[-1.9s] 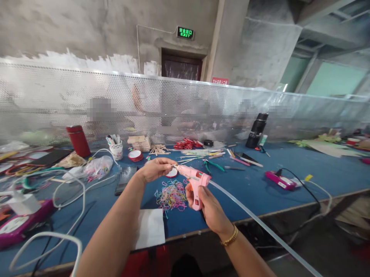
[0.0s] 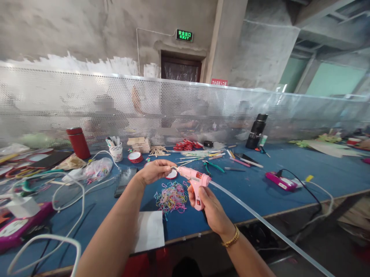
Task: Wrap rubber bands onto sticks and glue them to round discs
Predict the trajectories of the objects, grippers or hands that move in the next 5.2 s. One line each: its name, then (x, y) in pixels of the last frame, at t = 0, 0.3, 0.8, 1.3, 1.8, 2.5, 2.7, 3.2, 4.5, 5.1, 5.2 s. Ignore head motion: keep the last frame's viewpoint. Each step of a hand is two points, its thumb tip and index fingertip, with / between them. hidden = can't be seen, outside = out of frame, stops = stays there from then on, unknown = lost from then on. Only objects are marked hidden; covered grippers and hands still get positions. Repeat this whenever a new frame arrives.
pink hot glue gun: (196, 181) (194, 182) (225, 182) (248, 187) (251, 189) stops
red-rimmed white round disc: (171, 175) (171, 175) (171, 175) (171, 175) (171, 175) (174, 164) (181, 160) (181, 172) stops
small wooden stick: (173, 167) (172, 166) (169, 162) (170, 159) (163, 153) (159, 150) (161, 153) (163, 155) stops
left hand: (171, 169)/(175, 166) (170, 168)/(174, 165) (169, 166)/(172, 162) (168, 163)/(172, 160) (160, 155)/(163, 150) (156, 155)/(159, 150) (157, 155)/(160, 151) (162, 160)/(163, 156) stops
right hand: (200, 188)/(189, 189) (198, 189)/(187, 191) (231, 193)/(225, 183) (254, 190)/(248, 185) (193, 176)/(192, 171) (171, 166)/(177, 159) (181, 166)/(186, 152) (181, 180)/(184, 164) stops

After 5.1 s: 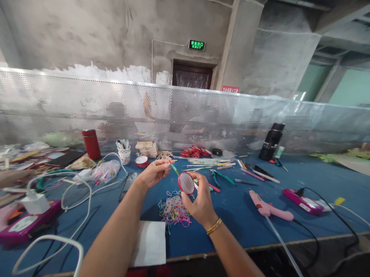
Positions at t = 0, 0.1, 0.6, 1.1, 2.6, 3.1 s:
red-rimmed white round disc: (186, 183) (185, 183) (188, 181) (188, 178) (172, 177) (173, 177)
small wooden stick: (170, 162) (170, 162) (171, 161) hidden (162, 156) (162, 155)
left hand: (169, 166)/(172, 163) (170, 166)/(172, 163) (169, 165)/(173, 161) (181, 179)/(180, 180) (164, 157)/(163, 152) (164, 158)/(164, 152)
right hand: (186, 192)/(190, 176) (186, 192)/(190, 175) (187, 189)/(192, 174) (183, 184)/(193, 171) (176, 176)/(177, 178) (176, 176)/(177, 178)

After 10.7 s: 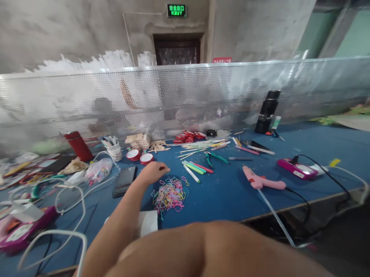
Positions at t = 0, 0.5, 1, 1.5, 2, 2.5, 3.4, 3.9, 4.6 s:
red-rimmed white round disc: hidden hidden hidden hidden hidden hidden (154, 156) (163, 169) (165, 174)
left hand: (171, 170)/(170, 171) (169, 169)/(169, 171) (168, 171)/(169, 173) (170, 171)/(170, 174) (171, 173)/(172, 176) (171, 174)/(172, 176) (155, 151)/(161, 152) (169, 168)/(166, 169) (172, 184)/(170, 169)

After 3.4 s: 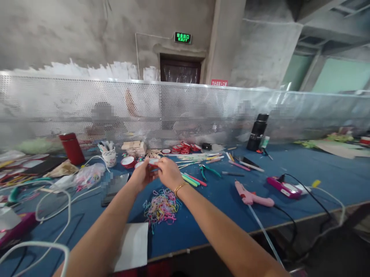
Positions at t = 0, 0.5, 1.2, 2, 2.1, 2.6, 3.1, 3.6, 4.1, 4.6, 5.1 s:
red-rimmed white round disc: (153, 164) (160, 178) (160, 183) (158, 182) (157, 180) (150, 176) (156, 176) (148, 171) (150, 176) stops
small rubber band: hidden hidden hidden hidden hidden hidden hidden (155, 192) (161, 178) (162, 175) (162, 172)
left hand: (152, 159)/(157, 161) (164, 178)/(161, 179) (166, 195)/(164, 179) (162, 181)/(165, 178) (162, 180)/(165, 176) (157, 170)/(161, 171) (162, 171)/(161, 175) (150, 165)/(149, 159) (152, 171)/(157, 170) (161, 175)/(162, 176) (158, 172)/(160, 173)
right hand: (160, 168)/(154, 165) (164, 171)/(163, 169) (166, 175)/(168, 177) (168, 170)/(171, 172) (171, 167)/(174, 172) (164, 173)/(163, 175) (166, 171)/(165, 172) (155, 192)/(157, 190) (162, 176)/(162, 178) (163, 174)/(164, 175) (163, 171)/(164, 175)

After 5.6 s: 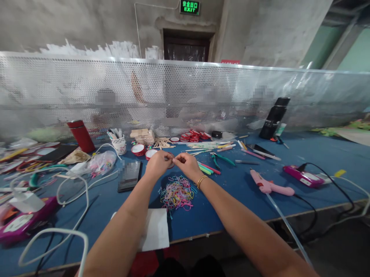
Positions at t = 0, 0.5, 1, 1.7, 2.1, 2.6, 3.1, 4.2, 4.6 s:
small rubber band: (173, 160) (168, 162) (179, 151) hidden hidden hidden hidden hidden hidden
left hand: (172, 160)/(174, 162) (164, 158)/(166, 161) (173, 157)/(174, 151) (169, 153)/(166, 150) (173, 156)/(169, 149) (172, 155)/(170, 151) (174, 158)/(172, 156) (175, 158)/(173, 156) (176, 155)/(172, 154)
right hand: (173, 160)/(175, 162) (173, 165)/(173, 168) (181, 152)/(180, 143) (170, 168)/(174, 147) (170, 169)/(173, 150) (170, 170)/(172, 151) (171, 172)/(172, 154) (171, 174)/(173, 155) (173, 166)/(174, 157)

